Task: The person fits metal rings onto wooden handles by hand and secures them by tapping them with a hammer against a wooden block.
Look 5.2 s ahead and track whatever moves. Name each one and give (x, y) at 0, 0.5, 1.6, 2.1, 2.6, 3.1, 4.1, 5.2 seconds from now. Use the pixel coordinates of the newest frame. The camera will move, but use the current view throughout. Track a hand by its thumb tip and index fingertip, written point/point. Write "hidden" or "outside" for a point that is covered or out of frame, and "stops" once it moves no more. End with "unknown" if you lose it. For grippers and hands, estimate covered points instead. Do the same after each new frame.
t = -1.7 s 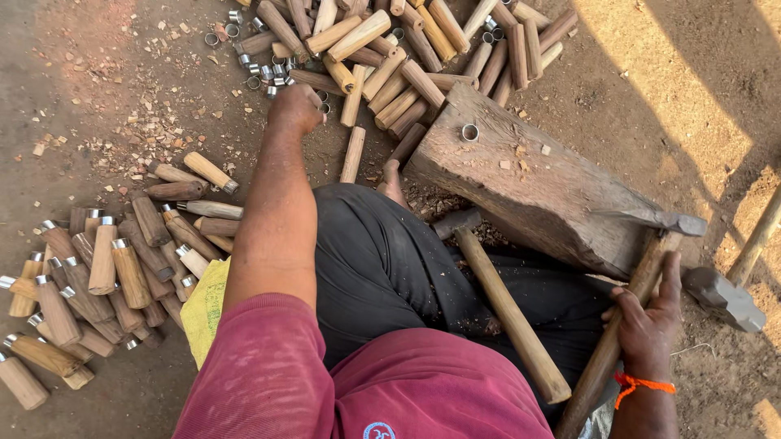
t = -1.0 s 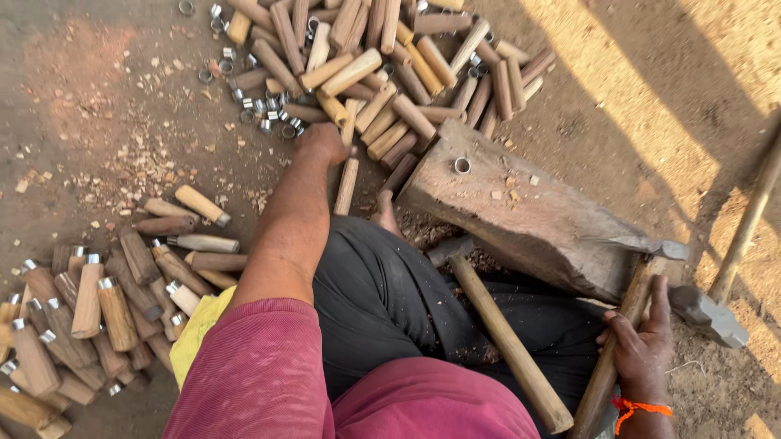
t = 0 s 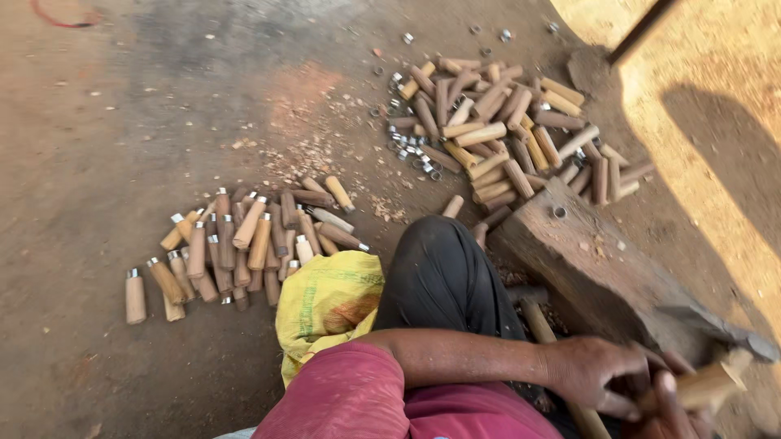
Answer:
light wooden handle: (705, 388) outside (706, 393) (698, 379) (691, 376) (689, 375) (668, 347) (646, 238)
metal ring: (560, 212) (560, 212) (560, 212) (560, 212) (560, 212) (560, 212) hidden (756, 380)
left hand: (641, 426)/(654, 380) (478, 418)/(504, 409) (414, 157)/(426, 142) (424, 163)/(436, 155) (444, 137)/(434, 131) (481, 160)/(481, 141) (539, 207)/(548, 195) (607, 238)/(640, 227)
right hand: (667, 375)/(668, 357) (695, 374)/(714, 377) (671, 380)/(690, 386) (662, 368)/(685, 374) (656, 368)/(679, 363) (652, 364)/(672, 366) (639, 349)/(671, 328) (759, 368)/outside

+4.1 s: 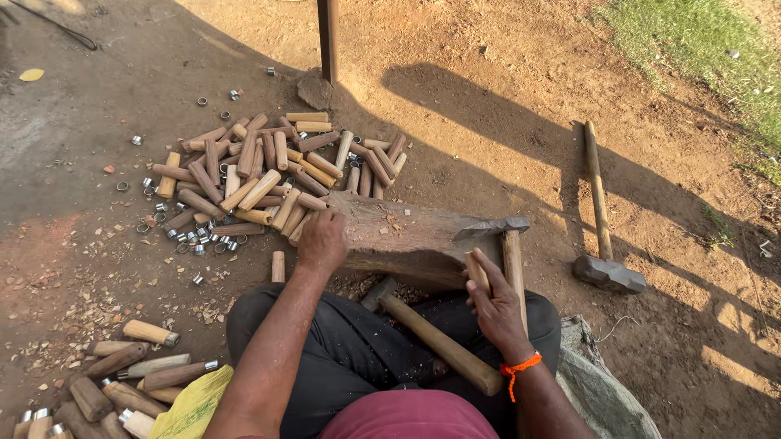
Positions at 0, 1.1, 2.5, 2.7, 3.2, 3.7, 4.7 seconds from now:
light wooden handle: (477, 274) (383, 232) (345, 206) (341, 203) (363, 206) (365, 206) (369, 211)
metal ring: hidden (528, 256) (406, 239) stops
left hand: (342, 228)/(342, 214) (366, 244)/(391, 210) (354, 191)/(354, 197) (326, 185)/(345, 183) (345, 177)/(371, 174) (351, 176)/(369, 180) (357, 178)/(370, 185)
right hand: (471, 284)/(477, 253) (505, 264)/(512, 241) (388, 240)/(386, 220) (392, 243)/(389, 224) (402, 226)/(395, 218) (402, 229)/(398, 220) (399, 233)/(398, 223)

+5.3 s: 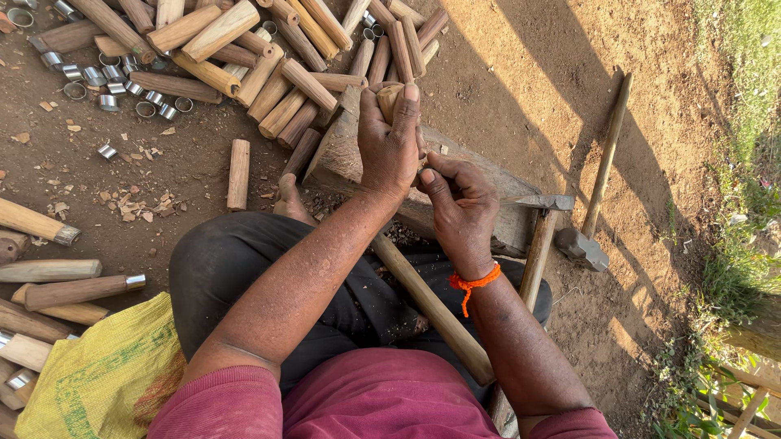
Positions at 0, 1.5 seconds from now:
light wooden handle: (397, 116) (381, 108)
metal ring: (422, 171) (455, 164)
left hand: (411, 88)/(405, 95) (369, 62)/(384, 53)
right hand: (425, 175)/(428, 159) (489, 217)/(510, 192)

